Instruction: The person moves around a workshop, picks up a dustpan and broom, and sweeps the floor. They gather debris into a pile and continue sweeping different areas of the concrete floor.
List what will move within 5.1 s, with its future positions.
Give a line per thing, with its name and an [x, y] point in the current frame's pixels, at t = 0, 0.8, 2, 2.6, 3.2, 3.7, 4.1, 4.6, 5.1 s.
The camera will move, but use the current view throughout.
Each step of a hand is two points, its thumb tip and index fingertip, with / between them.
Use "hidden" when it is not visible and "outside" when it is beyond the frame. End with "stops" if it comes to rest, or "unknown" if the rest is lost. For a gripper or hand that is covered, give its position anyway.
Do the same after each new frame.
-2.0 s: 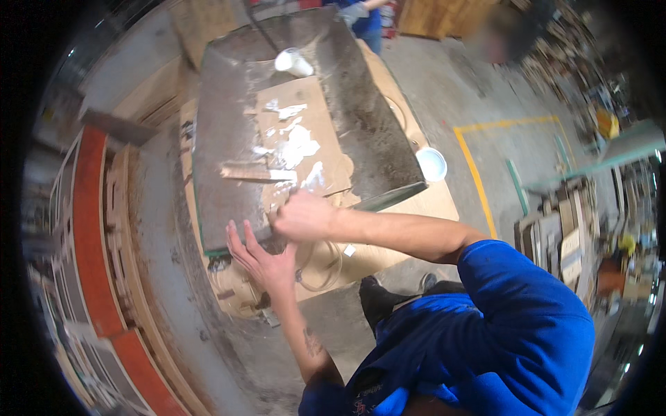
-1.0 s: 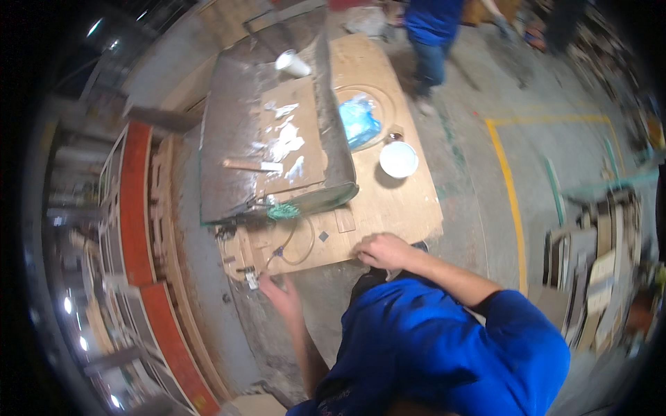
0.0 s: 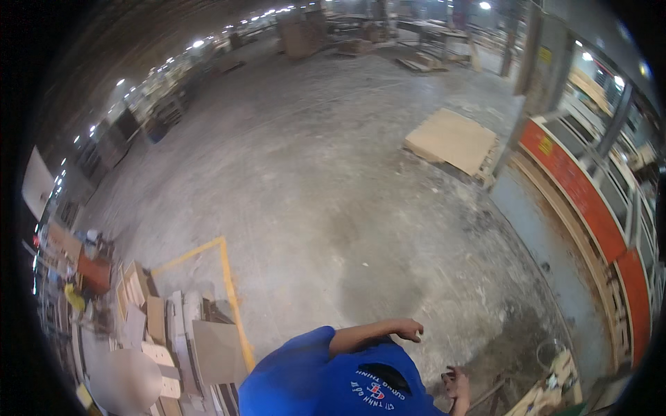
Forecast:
large cardboard sheet: [451, 140] [451, 140] [451, 140] [451, 140] [451, 140] [451, 140] [452, 141] [449, 120] [425, 102]
left hand: [419, 344]/[421, 333] [336, 234]/[332, 240] [318, 124]/[317, 129] [326, 110]/[325, 114] [408, 102]/[407, 103] [422, 132]/[418, 132] [424, 126]/[418, 129] [415, 90]/[408, 92] [411, 77]/[406, 79]
right hand: [443, 376]/[449, 366] [438, 265]/[440, 269] [363, 106]/[365, 109] [380, 157]/[381, 162] [443, 114]/[443, 118] [465, 167]/[468, 172] [472, 169]/[474, 174] [458, 149]/[459, 153] [463, 146]/[462, 148]

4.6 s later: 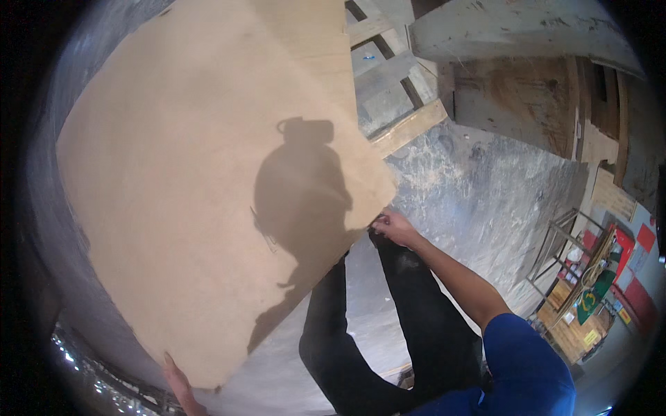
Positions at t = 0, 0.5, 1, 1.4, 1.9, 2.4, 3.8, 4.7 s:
large cardboard sheet: [219, 187] [165, 286] [164, 325] [145, 287] [153, 295] [196, 286] [79, 355] [221, 71]
left hand: [165, 350]/[172, 350] [178, 413]/[188, 410] outside/[198, 415] [192, 395]/[197, 388] [186, 404]/[189, 397] [223, 408]/[228, 408] unknown
right hand: [371, 224]/[371, 212] [367, 201]/[365, 197] [442, 241]/[444, 237] [416, 266]/[409, 249] [419, 257]/[424, 253] [257, 145]/[264, 134] [289, 272]/[287, 271] [458, 158]/[452, 158]

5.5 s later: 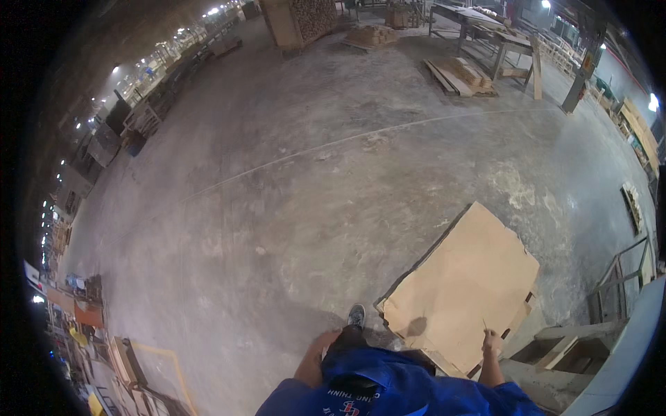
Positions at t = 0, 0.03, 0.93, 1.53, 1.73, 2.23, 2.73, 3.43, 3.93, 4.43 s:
thin metal strip: [485, 326] [483, 318] [517, 187] [518, 125] [533, 130] [579, 119] [616, 149] [645, 181] [654, 204] [661, 225]
left hand: [353, 328]/[348, 330] [348, 323]/[342, 325] [440, 162]/[437, 166] [521, 119]/[521, 123] [535, 123]/[536, 126] [571, 115]/[570, 117] [605, 131]/[604, 133] [625, 168]/[624, 169] [644, 196]/[643, 199] [653, 208]/[651, 209]
right hand: [485, 328]/[484, 329] [483, 321]/[481, 324] [476, 197]/[474, 200] [520, 125]/[518, 128] [534, 131]/[532, 132] [585, 121]/[583, 123] [623, 161]/[622, 160] [646, 183]/[646, 184] [655, 205]/[655, 206] [661, 222]/[660, 224]

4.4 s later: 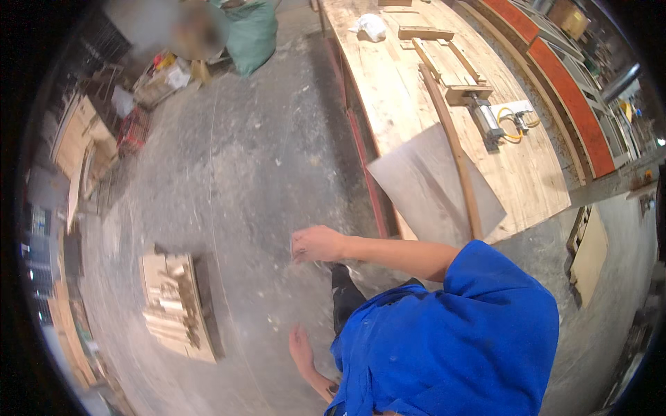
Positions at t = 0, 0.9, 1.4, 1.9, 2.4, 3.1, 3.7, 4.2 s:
straw broom with red-banded handle: hidden hidden [188, 48] [188, 48] [188, 48] [187, 44] [157, 54] [154, 80]
left hand: [303, 330]/[299, 326] [118, 135]/[124, 133] [118, 91]/[121, 90] [138, 52]/[139, 54] [182, 29]/[182, 30] [178, 29]/[177, 32] [152, 34]/[153, 36] [161, 51]/[160, 54]
right hand: [297, 261]/[297, 256] [116, 89]/[118, 94] [111, 78]/[113, 79] [135, 50]/[135, 49] [182, 34]/[184, 33] [202, 43]/[205, 44] [200, 48]/[202, 49] [202, 33]/[205, 33]

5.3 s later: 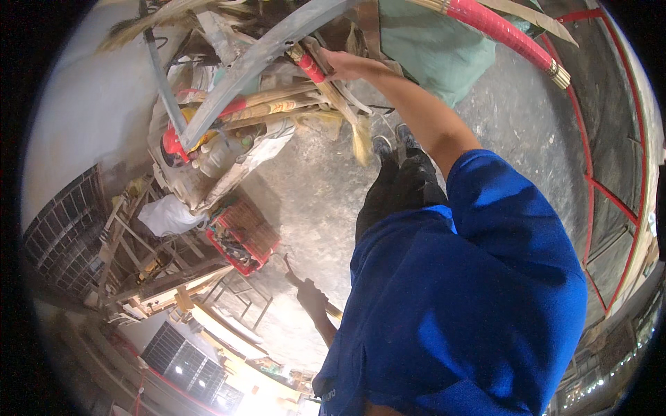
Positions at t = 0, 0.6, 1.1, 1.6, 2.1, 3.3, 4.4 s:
straw broom with red-banded handle: [323, 303] [331, 305] [334, 301] [324, 296] [326, 296] [213, 283] [381, 249]
gray long-handled dustpan: [354, 96] [369, 104] [389, 117] [388, 108] [380, 103] [360, 88] [360, 88]
left hand: [311, 281]/[315, 284] [310, 278]/[315, 284] [310, 276]/[315, 281] [301, 271]/[304, 278] [299, 271]/[303, 275] [166, 344]/[165, 328] [229, 52]/[231, 52]
right hand: [321, 80]/[313, 54] [320, 73]/[325, 68] [328, 72]/[339, 65] [318, 51]/[334, 43] [321, 24]/[329, 27] [223, 276]/[198, 257] [332, 257]/[343, 256]

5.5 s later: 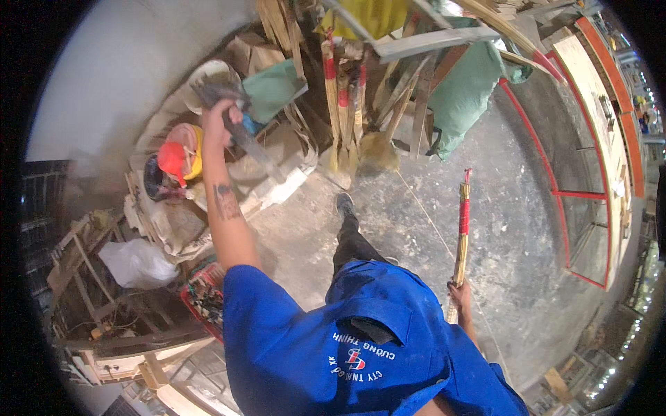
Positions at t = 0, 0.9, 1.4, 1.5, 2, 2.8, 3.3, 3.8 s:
straw broom with red-banded handle: [459, 268] [501, 320] [499, 350] [499, 355] [539, 371] [585, 345] [600, 319] [609, 308]
dustpan with long dark handle: [248, 144] [460, 278] [560, 283] [577, 286] [574, 304] [588, 317] [612, 296] [627, 278]
left hand: [231, 99]/[233, 97] [468, 277]/[462, 281] [563, 289]/[563, 281] [572, 296]/[574, 289] [573, 312]/[572, 306] [589, 317]/[586, 314] [613, 292]/[612, 293] [629, 274]/[628, 274]
right hand: [447, 283]/[453, 279] [492, 328]/[489, 329] [494, 354]/[489, 355] [496, 356]/[491, 358] [541, 366]/[537, 368] [583, 344]/[582, 346] [599, 323]/[597, 325] [609, 309]/[607, 311]

